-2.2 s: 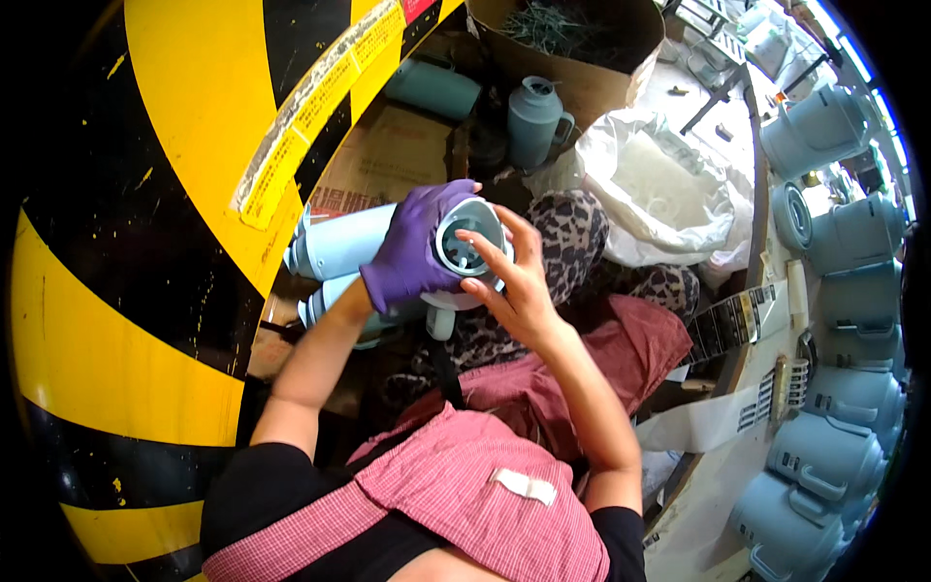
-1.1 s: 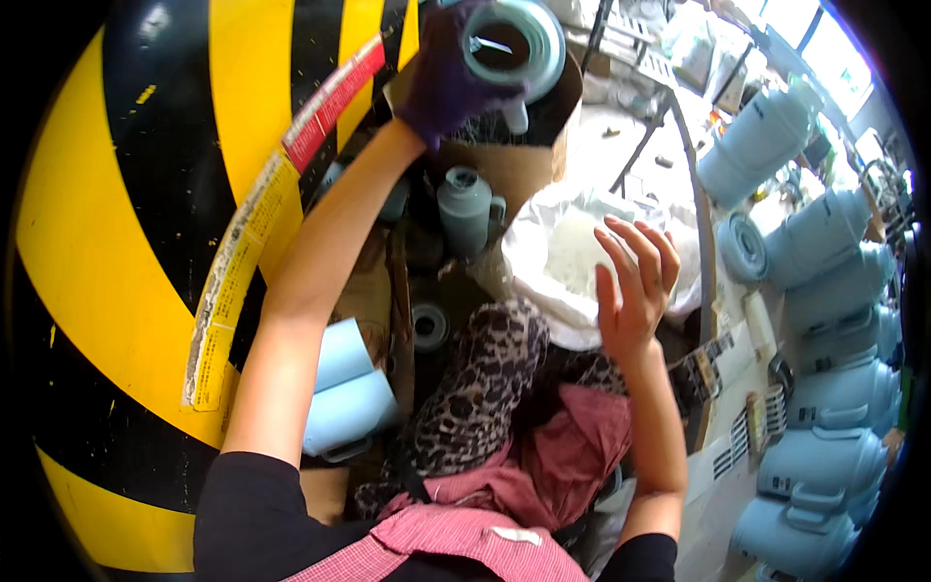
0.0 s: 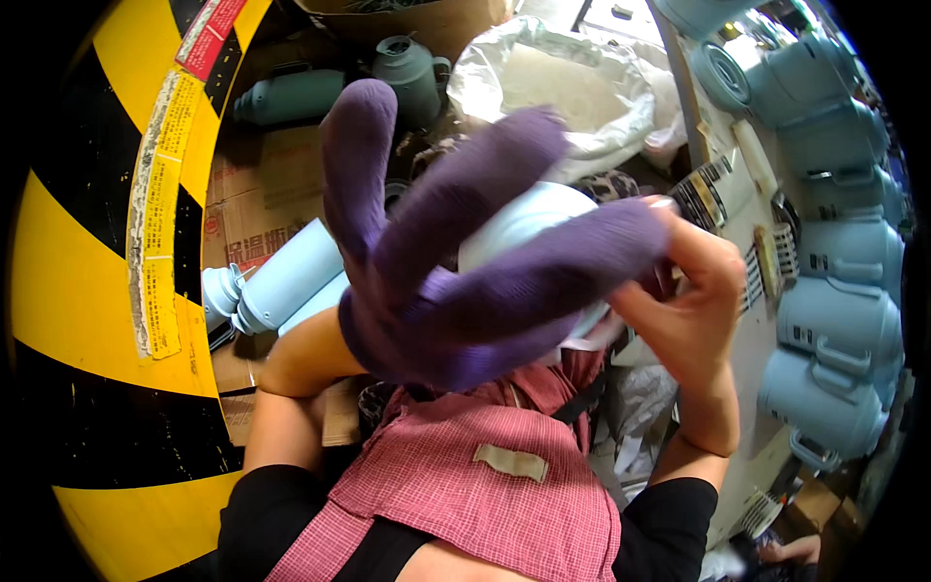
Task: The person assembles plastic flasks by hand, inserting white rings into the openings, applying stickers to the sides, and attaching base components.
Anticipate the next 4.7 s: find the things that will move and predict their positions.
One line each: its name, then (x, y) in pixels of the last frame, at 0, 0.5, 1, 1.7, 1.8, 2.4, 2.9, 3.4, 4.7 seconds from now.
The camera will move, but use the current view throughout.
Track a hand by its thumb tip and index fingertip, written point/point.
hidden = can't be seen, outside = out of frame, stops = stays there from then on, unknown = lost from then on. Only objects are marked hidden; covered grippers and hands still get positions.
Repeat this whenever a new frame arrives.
light blue plastic flask body: (531, 240) (564, 277) (565, 270) (560, 284) (564, 285) (525, 219) (521, 247) (531, 253) (516, 257)
white sealing ring: (655, 207) (564, 263) (553, 292) (553, 299) (556, 299) hidden hidden hidden hidden
rectangular black and white sticker: hidden hidden hidden hidden hidden hidden (720, 179) (550, 353) hidden
left hand: (545, 271)/(566, 266) (566, 313)/(546, 245) (568, 317)/(544, 246) (552, 343)/(543, 298) (554, 349)/(541, 302) (423, 47)/(479, 56) (533, 97)/(535, 80) (511, 376)/(511, 309) (522, 98)/(522, 101)
right hand: (603, 255)/(599, 217) (577, 261)/(576, 225) (585, 309)/(591, 288) (582, 311)/(586, 297) (580, 314)/(580, 299) (739, 192)/(741, 183) (724, 178)/(730, 173) (570, 345)/(575, 312) (741, 294)/(747, 289)

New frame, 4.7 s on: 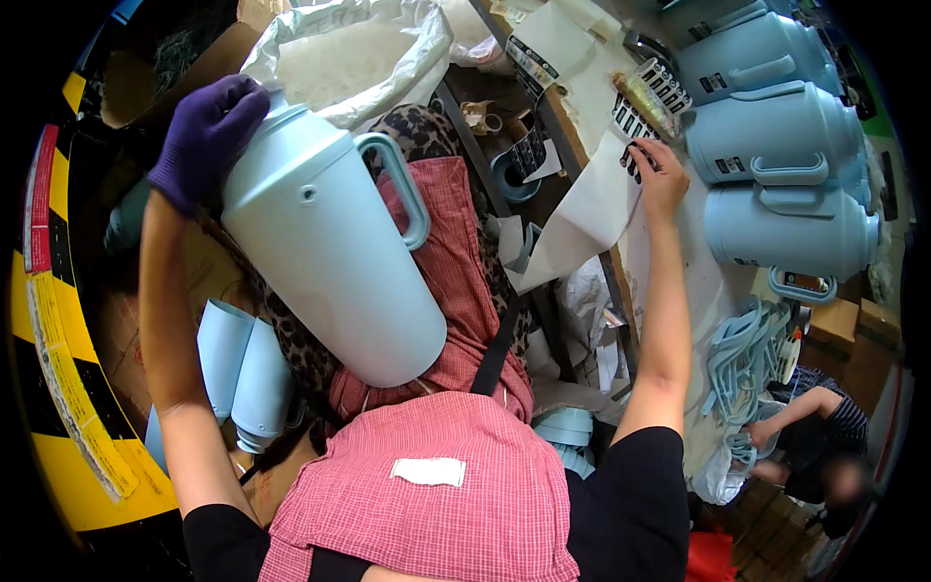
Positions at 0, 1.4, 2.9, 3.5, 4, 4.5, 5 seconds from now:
light blue plastic flask body: (335, 247) (333, 244) (308, 220) (398, 73) (435, 154) (527, 329) (502, 332)
narrow black sticker: (636, 157) (336, 177) (244, 152) (247, 122) (264, 199) (337, 299) hidden
light blue threaded base cap: hidden hidden hidden (600, 523) (716, 505) (675, 432) (653, 380)
left hand: (253, 102)/(259, 103) (320, 185)/(302, 185) (290, 68)/(310, 59) (266, 90)/(285, 76) (266, 163)/(288, 147) (348, 238)/(352, 208) (247, 223)/(244, 183)
right hand: (633, 148)/(637, 141) (352, 171)/(361, 169) (585, 461)/(600, 450) (624, 512)/(626, 512) (705, 533)/(718, 523) (608, 512)/(663, 470) (744, 390)/(750, 270)

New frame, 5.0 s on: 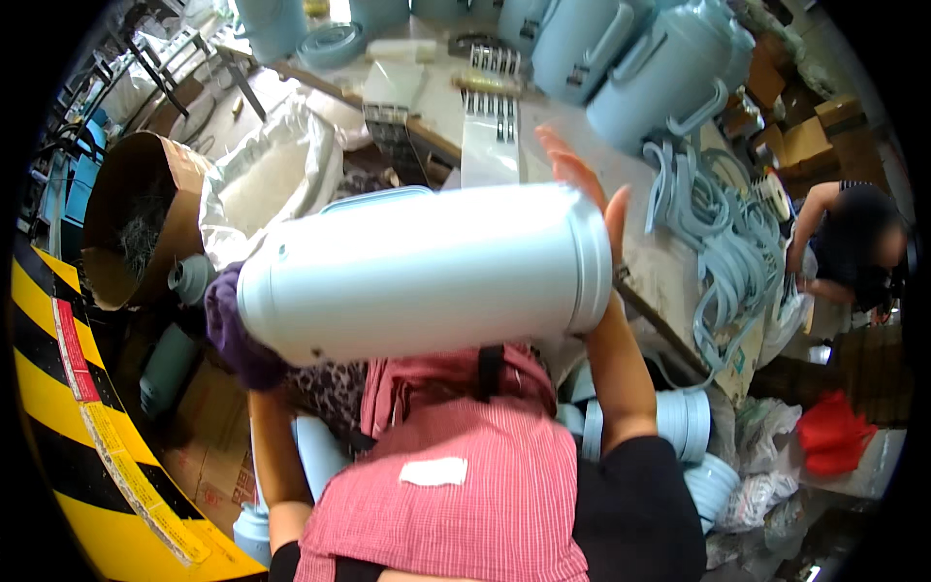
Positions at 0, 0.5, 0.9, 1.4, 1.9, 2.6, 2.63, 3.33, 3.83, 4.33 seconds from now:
light blue plastic flask body: (415, 276) (352, 255) (286, 332) (279, 348) (293, 378) (338, 374) (340, 376) (490, 330) (460, 362) (288, 262)
light blue threaded base cap: (586, 259) (525, 211) (438, 377) (414, 363) (341, 296) hidden hidden hidden hidden hidden
light blue U-shaped carry handle: hidden hidden (700, 340) (700, 330) (644, 156) (246, 211) (245, 212) (319, 235) (278, 227) (54, 260)
left hand: (241, 299)/(232, 278) (194, 327)/(184, 285) (157, 294)/(167, 235) (125, 337)/(137, 275) (290, 475)/(226, 444) (388, 445)/(272, 401) (387, 456)/(269, 411) (295, 326)/(314, 313) (277, 370)/(279, 340) (134, 337)/(138, 284)
right hand: (665, 207)/(601, 125) (540, 254)/(526, 240) (736, 368)/(733, 352) (730, 355)/(729, 347) (701, 218)/(719, 188) (330, 234)/(324, 188) (332, 240)/(326, 192) (406, 252)/(416, 270) (417, 238)/(391, 191) (301, 182)/(282, 212)

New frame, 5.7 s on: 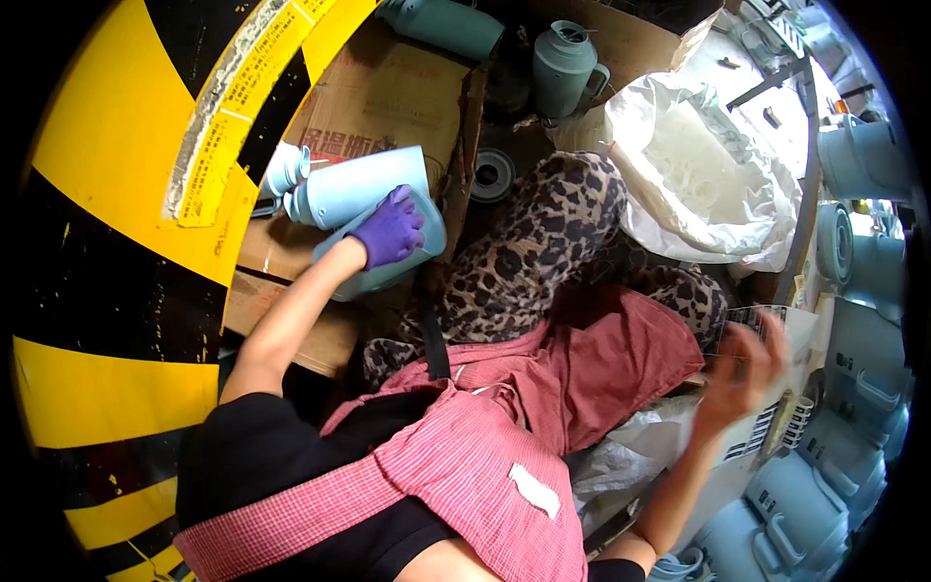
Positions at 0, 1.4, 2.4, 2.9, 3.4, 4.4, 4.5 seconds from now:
light blue plastic flask body: (381, 244) (608, 439) (656, 297) (662, 373) (632, 382) (621, 368) (616, 373)
white sealing ring: hidden hidden hidden (755, 218) (625, 391) (609, 385) (599, 394)
left hand: (410, 247)/(415, 244) (547, 462)/(686, 387) (571, 356)/(643, 228) (657, 328)/(721, 247) (611, 430)/(624, 350) (602, 423)/(609, 383) (596, 420)/(606, 381)
right hand: (728, 338)/(746, 320) (547, 469)/(602, 454) (716, 194)/(721, 198) (756, 243)/(753, 254) (653, 387)/(667, 358) (607, 415)/(616, 394) (603, 419)/(615, 402)

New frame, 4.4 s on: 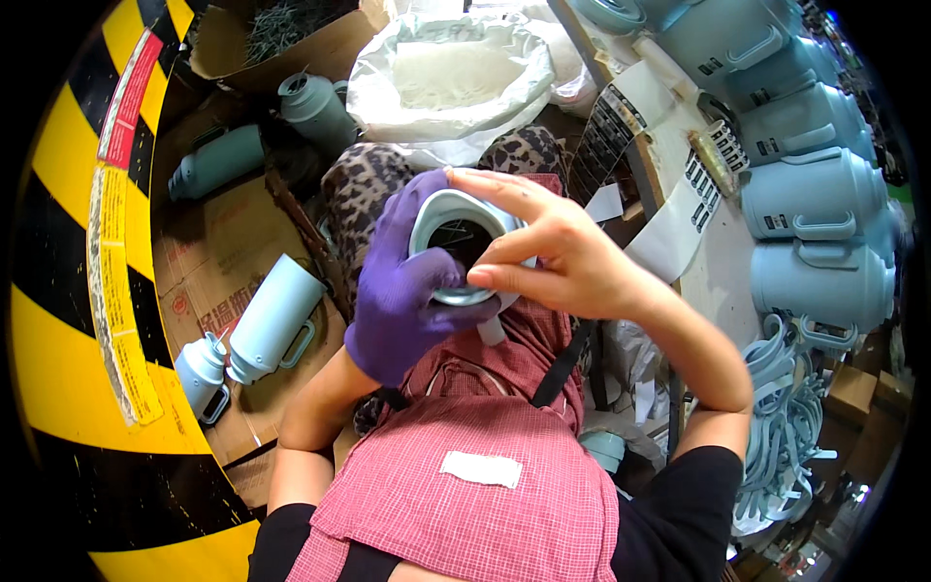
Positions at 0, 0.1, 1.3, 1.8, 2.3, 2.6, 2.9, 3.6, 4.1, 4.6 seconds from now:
light blue plastic flask body: (465, 250) (471, 258) (444, 200) (455, 204) (453, 220) (459, 220) (452, 213) (444, 235) (458, 230) (458, 230)
rectangular black and white sticker: hidden hidden (638, 120) (643, 144) (485, 305) (480, 300) (468, 301) hidden hidden hidden
narrow black sticker: hidden hidden hidden hidden hidden hidden hidden (697, 213) (698, 214) (548, 239)
left hand: (498, 300)/(461, 268) (493, 303)/(459, 269) (386, 51)/(400, 59) (389, 122)/(379, 103) (466, 324)/(467, 294) (460, 316)/(479, 299) (376, 202)/(361, 158) (424, 85)/(406, 95) (355, 108)/(367, 98) (390, 221)/(397, 209)
right hand: (483, 288)/(478, 270) (485, 295)/(484, 275) (632, 119)/(651, 110) (635, 161)/(639, 156) (497, 292)/(498, 267) (515, 280)/(533, 257) (694, 237)/(696, 226) (700, 211)/(704, 206) (701, 206)/(705, 199) (571, 236)/(574, 225)

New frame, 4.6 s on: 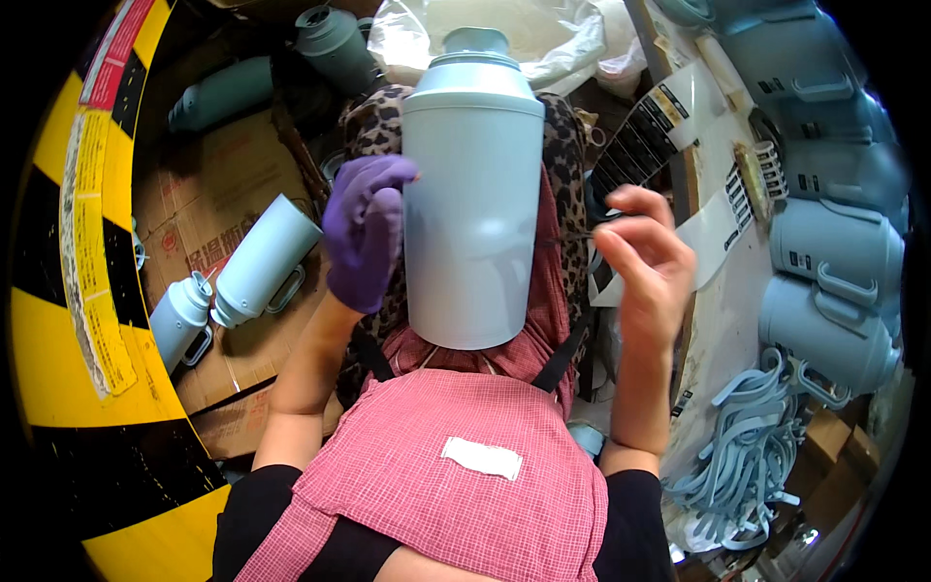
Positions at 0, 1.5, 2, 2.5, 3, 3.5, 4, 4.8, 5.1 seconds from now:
light blue plastic flask body: (470, 204) (468, 209) (413, 186) (456, 107) (607, 282) (601, 316) (549, 275) (461, 236) (479, 243)
narrow black sticker: (573, 236) (459, 135) (377, 97) (431, 150) (489, 214) (439, 242) (402, 244) (343, 250) (350, 257)
light blue threaded base cap: hidden hidden (600, 533) (601, 517) (735, 516) (732, 472) (688, 339) (659, 362) (697, 392)
left hand: (395, 188)/(404, 174) (443, 131)/(446, 79) (450, 24)/(464, 30) outside (515, 163)/(536, 147) (485, 200)/(501, 170) (368, 322)/(408, 212) (324, 164)/(329, 134) (356, 184)/(375, 170)
right hand: (599, 239)/(605, 226) (627, 225)/(624, 201) (572, 459)/(596, 436) (604, 516)/(618, 516) (662, 544)/(713, 526) (629, 536)/(666, 509) (679, 336)/(649, 319) (673, 387)/(658, 360) (627, 454)/(675, 419)

